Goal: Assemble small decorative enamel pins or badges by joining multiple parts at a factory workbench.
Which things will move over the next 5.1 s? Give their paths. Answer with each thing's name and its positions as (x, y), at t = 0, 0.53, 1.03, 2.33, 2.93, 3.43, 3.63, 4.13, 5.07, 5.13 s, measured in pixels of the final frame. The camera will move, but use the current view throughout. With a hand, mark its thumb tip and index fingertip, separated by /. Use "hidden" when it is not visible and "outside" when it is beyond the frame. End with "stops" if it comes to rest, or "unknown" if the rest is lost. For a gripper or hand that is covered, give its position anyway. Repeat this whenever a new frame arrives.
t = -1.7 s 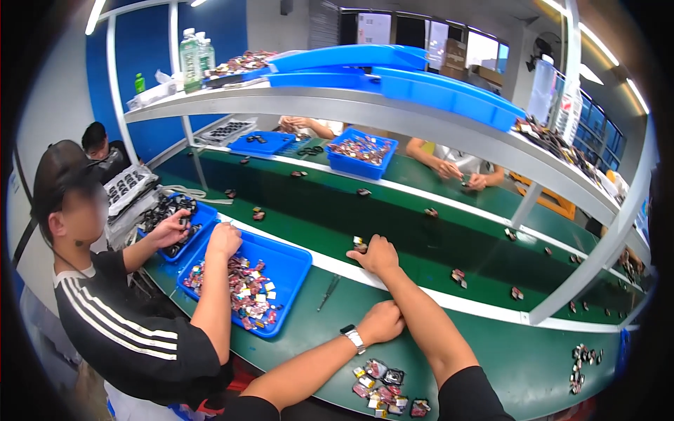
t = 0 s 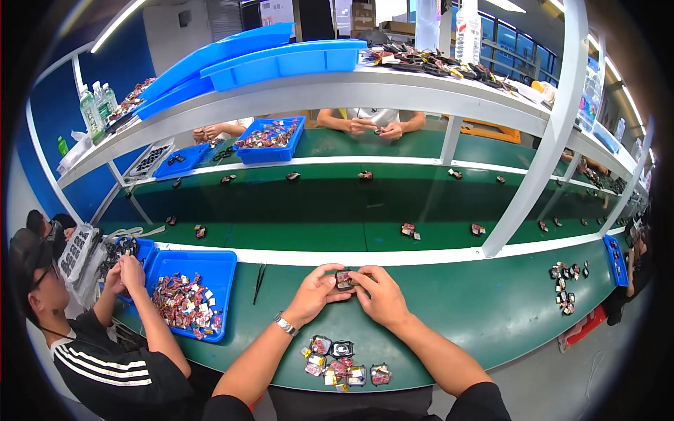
black casing with red circuit board: (343, 280) (347, 285) (348, 283) (346, 287) (346, 285) (344, 286) (344, 286) (344, 283) (393, 222) (393, 222)
left hand: (335, 278)/(344, 269) (341, 284)/(347, 274) (345, 290)/(350, 274) (339, 287)/(345, 277) (340, 286)/(345, 275) (340, 285)/(346, 276) (340, 285)/(347, 276) (337, 284)/(343, 273) (334, 276)/(338, 269) (334, 276)/(338, 269)
right hand: (355, 290)/(353, 275) (356, 289)/(352, 280) (355, 289)/(354, 283) (347, 294)/(344, 287) (351, 290)/(348, 282) (351, 290)/(349, 282) (351, 290)/(348, 283) (346, 292)/(346, 281) (348, 354)/(343, 339) (352, 345)/(347, 330)

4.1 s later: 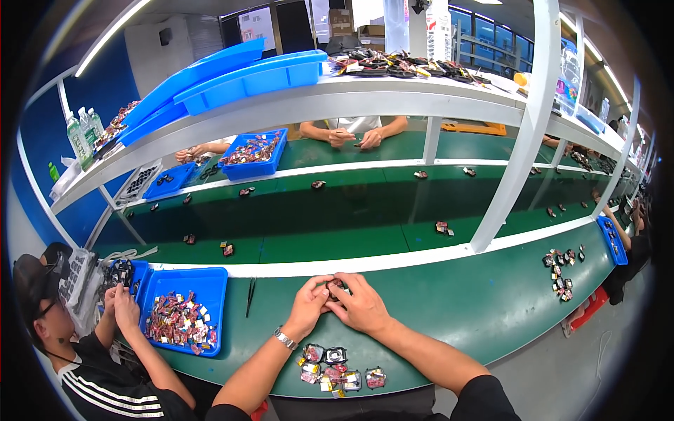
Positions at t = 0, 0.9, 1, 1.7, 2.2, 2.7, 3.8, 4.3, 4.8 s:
black casing with red circuit board: (335, 289) (381, 225) stops
black square casing with wired board: (335, 356) (338, 353) (342, 344) (346, 295) (339, 300) (321, 283) (323, 292) (325, 287) (337, 295)
left hand: (329, 291)/(334, 279) (325, 283)/(329, 276) (325, 283)/(328, 276) (337, 300)/(343, 280) (334, 298)/(337, 290) (317, 285)/(316, 267) (327, 293)/(330, 283) (322, 289)/(321, 278) (338, 298)/(342, 295)
right hand: (337, 298)/(336, 287) (343, 359)/(338, 345) (347, 350)/(341, 335) (355, 284)/(344, 291) (350, 286)/(351, 282) (342, 329)/(333, 313) (352, 292)/(355, 289) stops

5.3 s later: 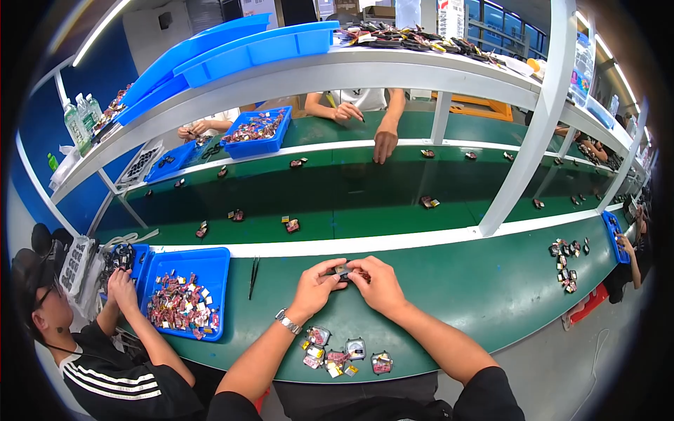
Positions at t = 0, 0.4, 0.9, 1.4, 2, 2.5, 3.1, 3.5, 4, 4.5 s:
left hand: (338, 276)/(344, 262) (338, 277)/(345, 262) (338, 278)/(345, 264) (339, 281)/(345, 269) (335, 278)/(337, 262) (333, 272)/(330, 261) (337, 274)/(342, 266) (341, 279)/(348, 272) (338, 276)/(343, 264) (334, 274)/(342, 263)

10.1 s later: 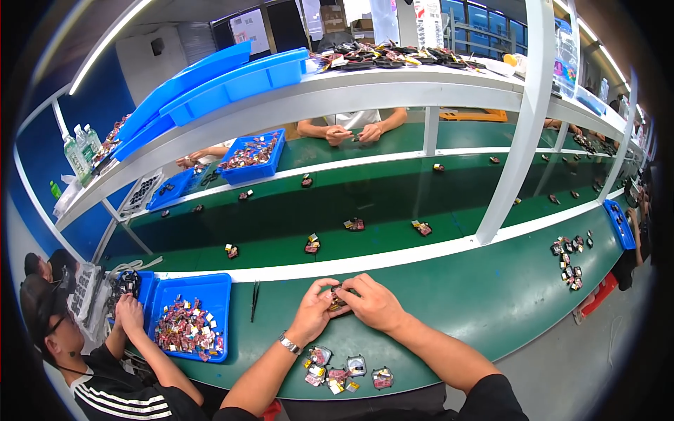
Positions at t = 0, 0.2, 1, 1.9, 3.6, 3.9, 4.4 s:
black square casing with wired board: (337, 296) (341, 295) (398, 204) hidden hidden hidden hidden
black casing with board and yellow battery: (421, 227) (421, 227) hidden (445, 219) (350, 292) (347, 294) (345, 294)
left hand: (332, 293)/(337, 283) (333, 294)/(338, 284) (337, 297)/(343, 287) (343, 296)/(351, 291) (339, 296)/(344, 282) stops
right hand: (350, 302)/(343, 293) (351, 301)/(345, 293) (409, 197)/(417, 184) (434, 230)/(447, 210) (354, 298)/(351, 292) (350, 300)/(351, 297) (348, 299)/(346, 295)

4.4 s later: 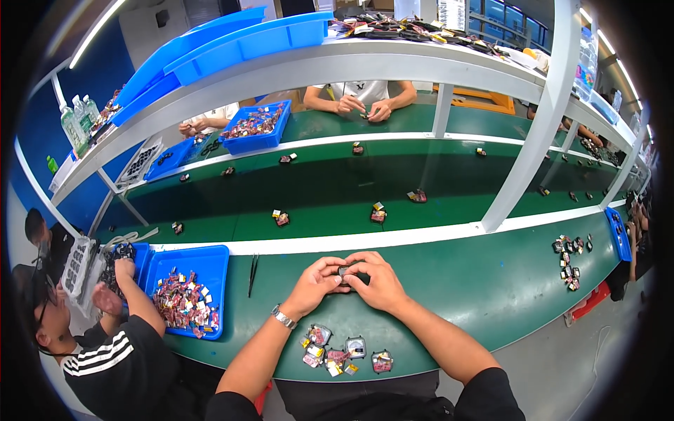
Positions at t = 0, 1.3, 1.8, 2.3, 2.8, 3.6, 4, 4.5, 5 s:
black casing with board and yellow battery: (344, 274) (349, 272) (356, 269) (351, 273) (356, 278) (439, 232) (469, 213) stops
black casing with red circuit board: (417, 196) (417, 196) (417, 196) (417, 196) (417, 196) (457, 194) (458, 188) (381, 297) (381, 297)
black casing with board and yellow battery: (378, 214) (378, 214) (378, 214) (378, 214) (378, 214) (378, 214) (378, 214) (435, 207) (348, 271)
left hand: (340, 278)/(345, 263) (335, 275)/(338, 266) (333, 272)/(338, 261) (338, 272)/(342, 262) (339, 275)/(342, 265) (341, 274)/(346, 262) (343, 277)/(350, 268) (340, 276)/(348, 269) (333, 264)/(344, 261)
right hand: (349, 279)/(348, 275) (346, 283)/(342, 274) (348, 279)/(344, 270) (348, 273)/(349, 267) (348, 273)/(349, 268) (455, 204)/(461, 200) (455, 192)/(461, 189) (419, 223)/(436, 217) (364, 273)/(354, 245)

